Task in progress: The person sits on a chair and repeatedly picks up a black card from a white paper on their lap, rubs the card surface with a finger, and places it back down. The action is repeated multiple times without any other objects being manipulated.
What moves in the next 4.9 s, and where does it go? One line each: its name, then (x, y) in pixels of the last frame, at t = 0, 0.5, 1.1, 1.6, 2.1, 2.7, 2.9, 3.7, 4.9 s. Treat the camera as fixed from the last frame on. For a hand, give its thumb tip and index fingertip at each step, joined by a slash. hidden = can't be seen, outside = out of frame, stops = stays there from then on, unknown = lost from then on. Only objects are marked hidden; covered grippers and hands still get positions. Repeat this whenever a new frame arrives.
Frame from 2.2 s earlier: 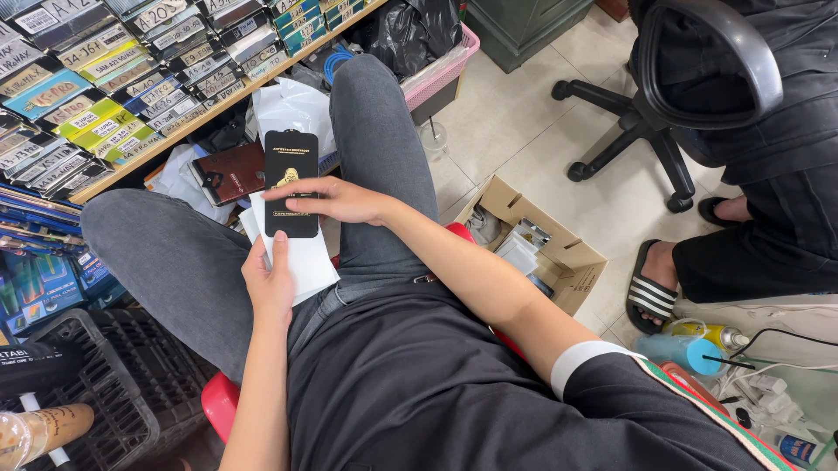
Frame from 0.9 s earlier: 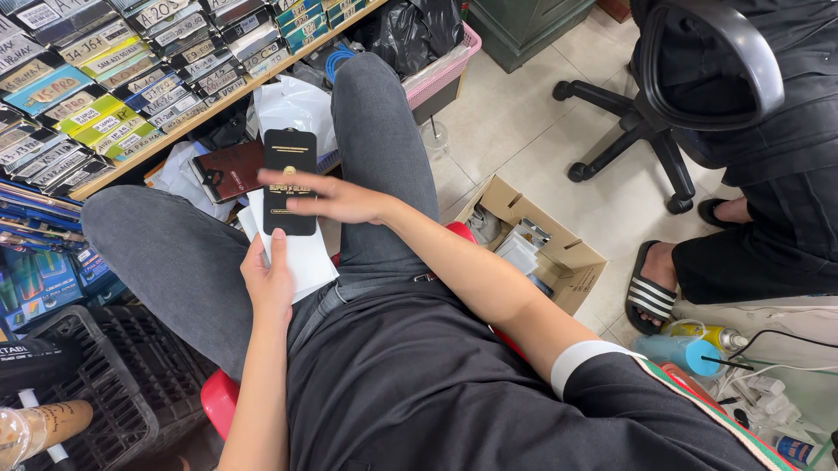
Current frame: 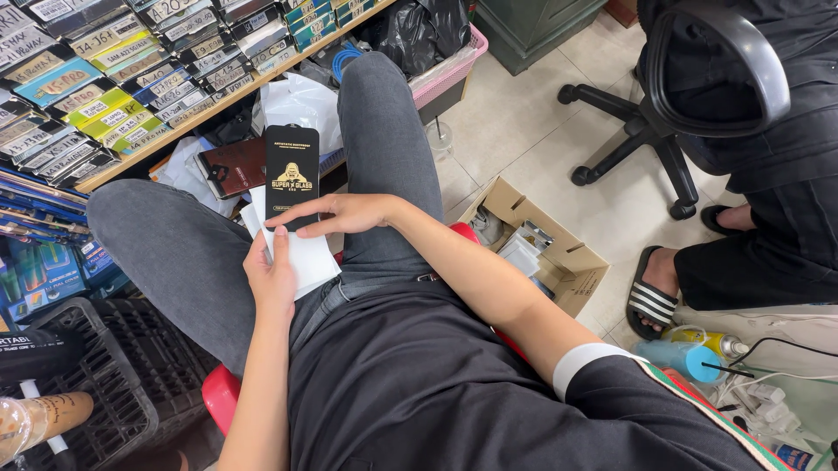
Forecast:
black screen protector with gold logo: (292, 179) (305, 182) (286, 178) (282, 180) (279, 184) (254, 184) (256, 182) (278, 186) (285, 185)
white paper sleeves: (296, 250) (301, 249) (291, 249) (289, 250) (288, 247) (273, 244) (275, 243) (285, 243) (291, 242)
left hand: (282, 222)/(295, 228) (290, 222)/(301, 232) (275, 220)/(288, 228) (273, 223)/(287, 229) (271, 234)/(275, 232) (250, 234)/(266, 223) (253, 232)/(268, 222) (271, 228)/(282, 223) (274, 232)/(288, 225)
right hand: (297, 234)/(270, 225) (301, 165)/(299, 115) (285, 219)/(266, 218) (287, 186)/(266, 166) (278, 198)/(263, 184) (285, 231)/(261, 232) (287, 229)/(277, 241) (284, 225)/(257, 201) (284, 213)/(258, 199)

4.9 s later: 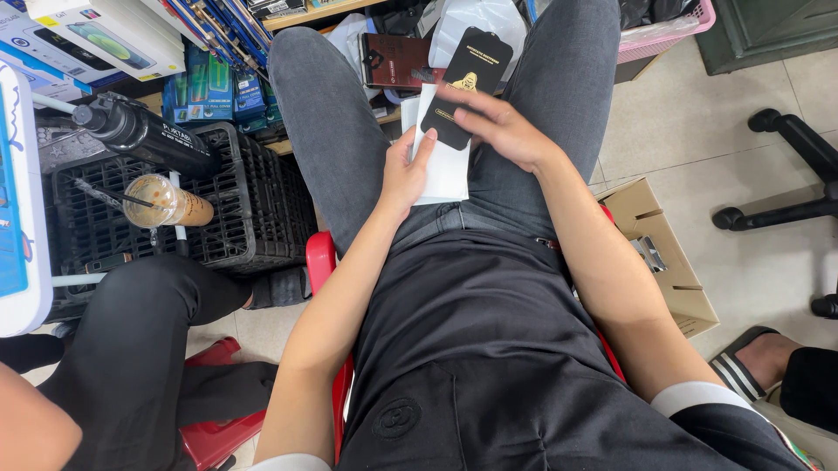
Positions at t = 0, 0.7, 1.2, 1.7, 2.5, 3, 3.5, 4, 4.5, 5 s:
black screen protector with gold logo: (466, 88) (445, 79) (461, 88) (437, 75) (460, 87) (467, 95) (469, 93) (438, 78) (453, 83) (465, 81)
left hand: (432, 131)/(442, 131) (422, 121)/(432, 124) (429, 130)/(438, 124) (411, 123)/(423, 118) (433, 127)/(442, 125) (435, 134)/(444, 129) (433, 133)/(444, 130) (416, 121)/(428, 122) (423, 127)/(432, 123) (428, 128)/(447, 135)
right hand: (457, 115)/(437, 91) (447, 140)/(431, 139) (488, 74)/(494, 33) (450, 140)/(429, 143) (445, 147)/(421, 123) (477, 84)/(486, 36) (470, 94)/(461, 61) (444, 138)/(424, 124) (492, 72)/(511, 30) (476, 88)/(469, 79)

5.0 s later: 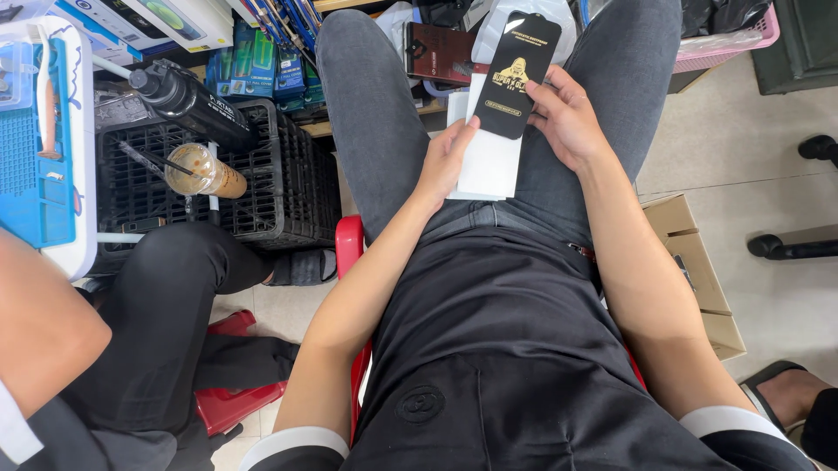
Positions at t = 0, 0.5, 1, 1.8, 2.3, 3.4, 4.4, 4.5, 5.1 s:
black screen protector with gold logo: (517, 76) (548, 50) (530, 55) (517, 87) (493, 118) hidden hidden hidden hidden
white paper sleeves: (487, 147) (487, 156) (489, 155) (493, 163) (486, 157) (493, 146) (514, 138) (512, 137) (478, 140)
left hand: (475, 120)/(491, 129) (476, 124)/(486, 120) (477, 124)/(489, 122) (485, 129)/(497, 128) (475, 122)/(490, 127) (473, 123)/(483, 124) (504, 112)/(525, 124) (503, 114)/(525, 124) (472, 136)/(485, 123)
right hand: (528, 83)/(521, 74) (555, 62)/(556, 58) (538, 71)/(536, 66) (540, 77)/(563, 33) (519, 92)/(510, 64) (523, 108)/(526, 105) (639, 287)/(643, 284) (632, 293)/(635, 291) (707, 91)/(702, 88)

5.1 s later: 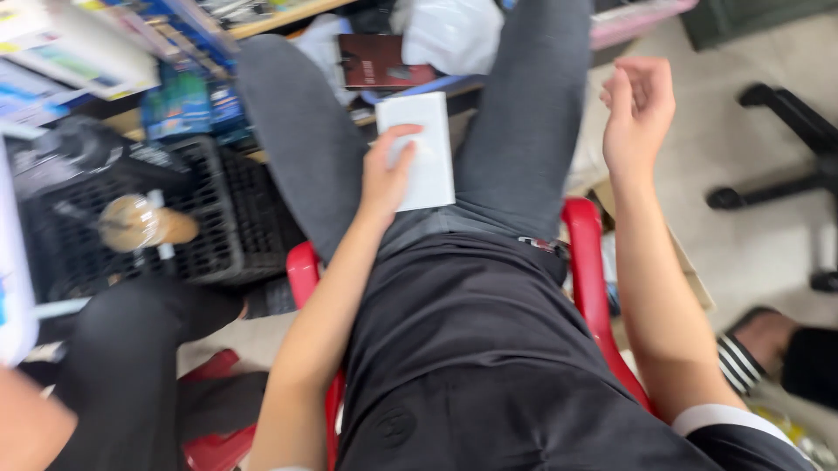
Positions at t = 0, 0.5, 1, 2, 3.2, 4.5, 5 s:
black screen protector with gold logo: hidden hidden hidden (446, 98) (435, 91) (419, 92) (403, 86)
white paper sleeves: (416, 150) (416, 154) (425, 151) (426, 152) (415, 156) (406, 152) (400, 148)
left hand: (409, 148)/(419, 132) (416, 146)/(406, 120) (421, 139)/(421, 134) (419, 146)/(429, 136) (408, 140)/(418, 132) (396, 136)/(409, 133) (386, 132)/(396, 124)
right hand: (622, 72)/(617, 70) (429, 104)/(425, 94) (446, 86)/(439, 102) (471, 57)/(460, 58) (446, 75)/(480, 22) (415, 131)/(394, 122) (414, 132)/(391, 118)

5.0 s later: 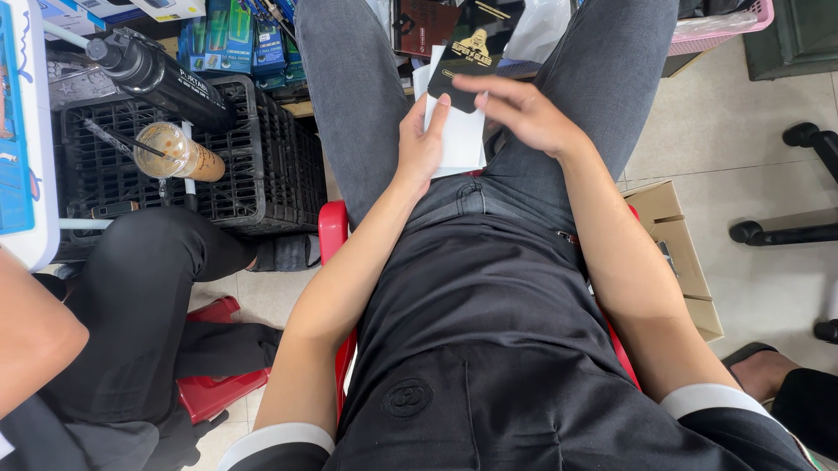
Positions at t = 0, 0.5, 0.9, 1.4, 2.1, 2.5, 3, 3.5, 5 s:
black screen protector with gold logo: (474, 51) (489, 59) (493, 61) (504, 72) (499, 61) (488, 60) (470, 48) (490, 62) (497, 64)
white paper sleeves: (454, 116) (463, 122) (464, 124) (471, 131) (468, 125) (461, 121) (452, 116) (465, 123) (465, 125)
left hand: (445, 97)/(455, 92) (456, 102)/(466, 103) (457, 105)/(459, 122) (468, 112)/(478, 105) (461, 107)/(471, 109) (455, 102)/(466, 99) (443, 96)/(454, 100) (458, 104)/(469, 104) (460, 106)/(466, 117)
right hand: (478, 100)/(455, 82) (514, 53)/(513, 17) (475, 116)/(457, 78) (523, 50)/(543, 4) (488, 81)/(466, 65) (493, 79)/(486, 36) (474, 127)/(455, 117) (518, 52)/(531, 8) (481, 103)/(459, 79)

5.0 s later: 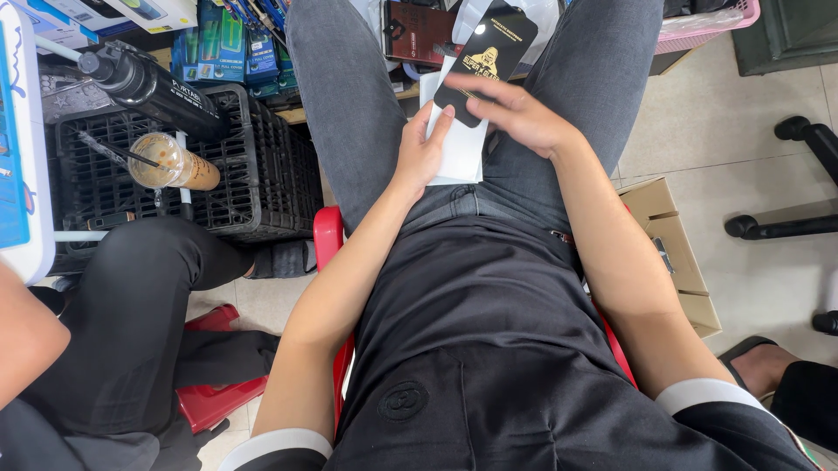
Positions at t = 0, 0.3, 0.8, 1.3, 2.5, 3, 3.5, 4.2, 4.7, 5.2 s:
black screen protector with gold logo: (484, 65) (481, 66) (476, 60) (474, 62) (484, 66) (493, 73) (486, 67) (489, 64) (486, 69) (512, 33)
white paper sleeves: (456, 127) (455, 126) (452, 124) (451, 125) (454, 127) (461, 132) (456, 128) (460, 129) (456, 141) (461, 144)
left hand: (450, 108)/(456, 119) (450, 107)/(460, 105) (444, 104)/(455, 98) (444, 104)/(454, 102) (449, 107)/(450, 124) (457, 113)/(467, 111) (451, 109)/(460, 112) (458, 111)/(466, 105) (443, 102)/(460, 113) (456, 110)/(464, 115)
right hand: (470, 104)/(448, 82) (501, 56)/(526, 9) (473, 96)/(451, 89) (491, 67)/(485, 30) (467, 123)/(442, 91) (510, 52)/(531, 6) (469, 112)/(444, 93) (495, 68)/(488, 57) (492, 71)/(483, 58) (520, 44)/(516, 35)

